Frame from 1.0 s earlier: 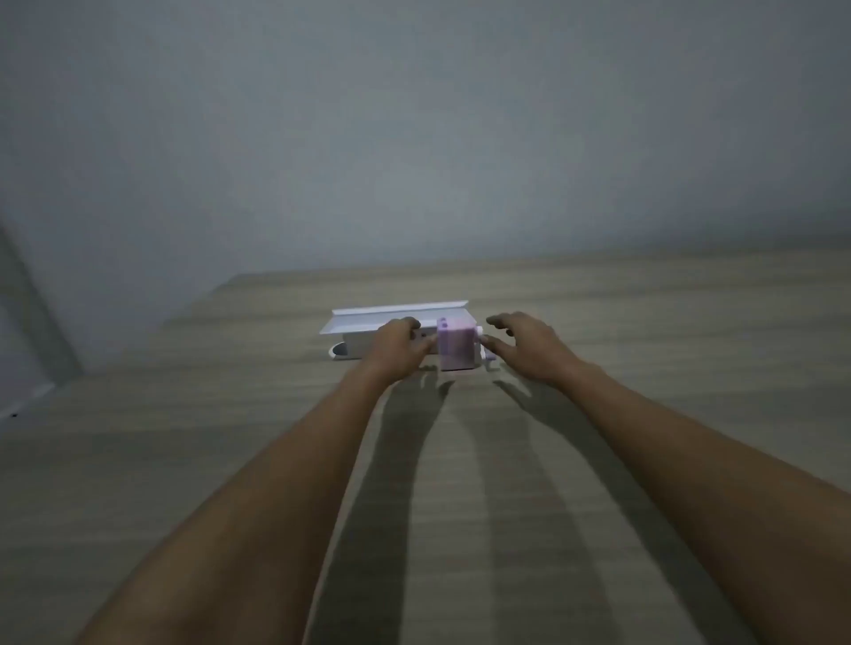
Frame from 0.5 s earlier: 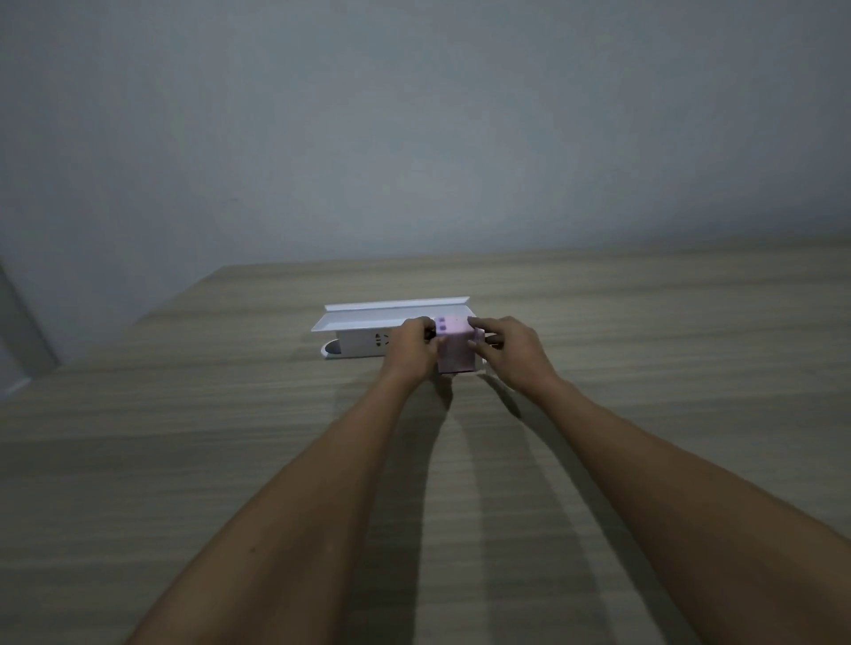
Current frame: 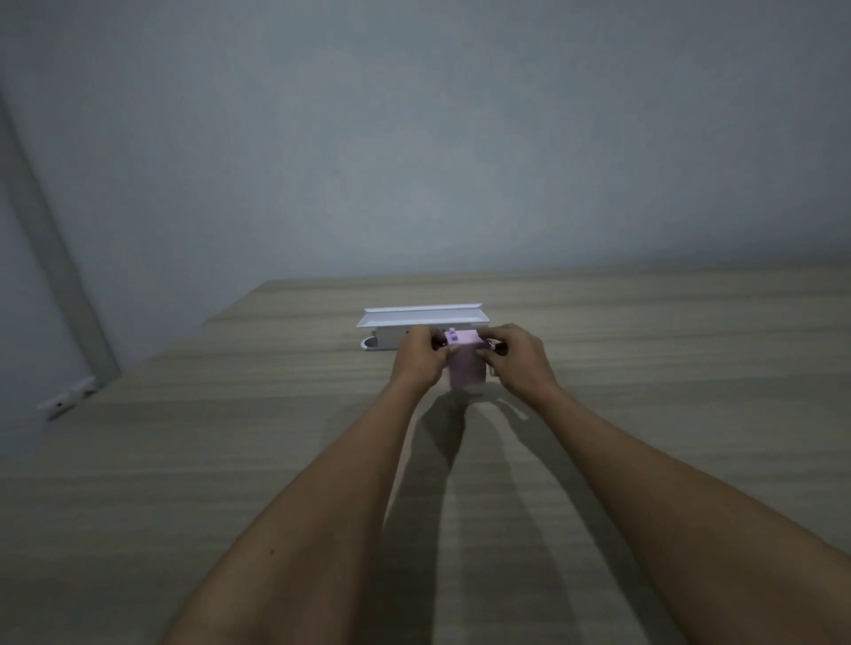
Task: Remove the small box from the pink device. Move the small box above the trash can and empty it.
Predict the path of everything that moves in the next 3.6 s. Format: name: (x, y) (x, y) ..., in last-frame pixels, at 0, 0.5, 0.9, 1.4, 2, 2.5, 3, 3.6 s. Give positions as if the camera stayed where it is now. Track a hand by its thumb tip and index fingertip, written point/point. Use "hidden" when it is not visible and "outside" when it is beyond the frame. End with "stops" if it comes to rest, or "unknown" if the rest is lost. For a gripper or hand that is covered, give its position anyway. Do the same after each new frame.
pink pencil sharpener: (465, 359) (470, 411) (470, 438) stops
small pink shavings box: hidden hidden hidden hidden (433, 454) (389, 425) (487, 393) (809, 448)
left hand: (453, 348)/(446, 349) (455, 404)/(446, 400) (451, 437)/(441, 424) (464, 479)/(451, 413) (430, 482)/(414, 421) (378, 458)/(369, 403) (476, 433)/(470, 363) (792, 490)/(755, 410)
right hand: (486, 355)/(482, 334) (495, 410)/(492, 380) (495, 441)/(494, 410) (484, 451)/(485, 397) (488, 454)/(487, 400) (477, 441)/(485, 372) (507, 433)/(500, 379) (846, 507)/(826, 444)

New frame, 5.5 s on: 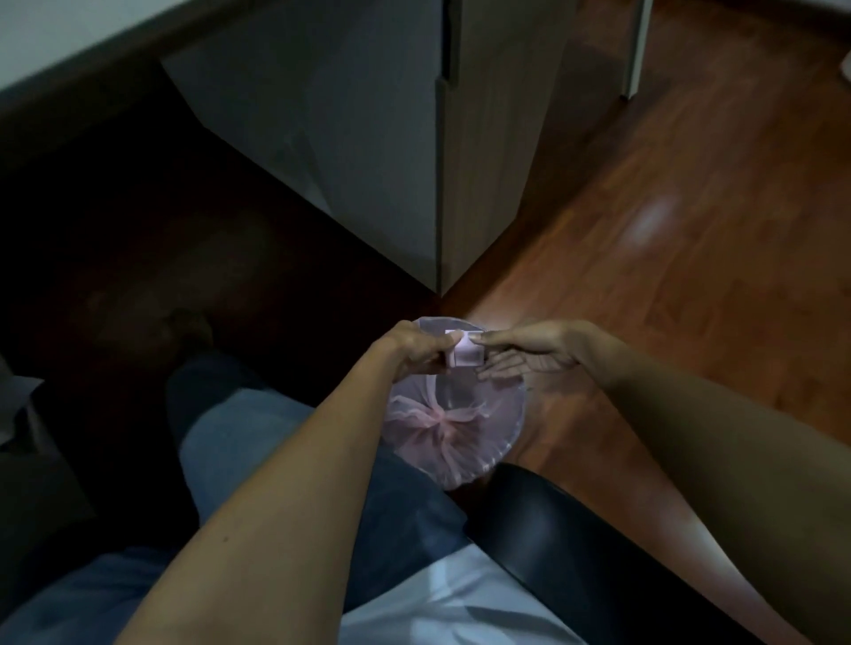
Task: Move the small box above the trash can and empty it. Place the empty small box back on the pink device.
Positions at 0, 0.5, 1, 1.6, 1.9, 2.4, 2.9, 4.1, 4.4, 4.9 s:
small pink shavings box: (464, 350) (469, 320) (469, 275) outside outside outside hidden hidden hidden hidden
left hand: (464, 337)/(446, 347) (469, 295)/(451, 320) (457, 304)/(448, 273) (499, 43)/outside outside outside unknown

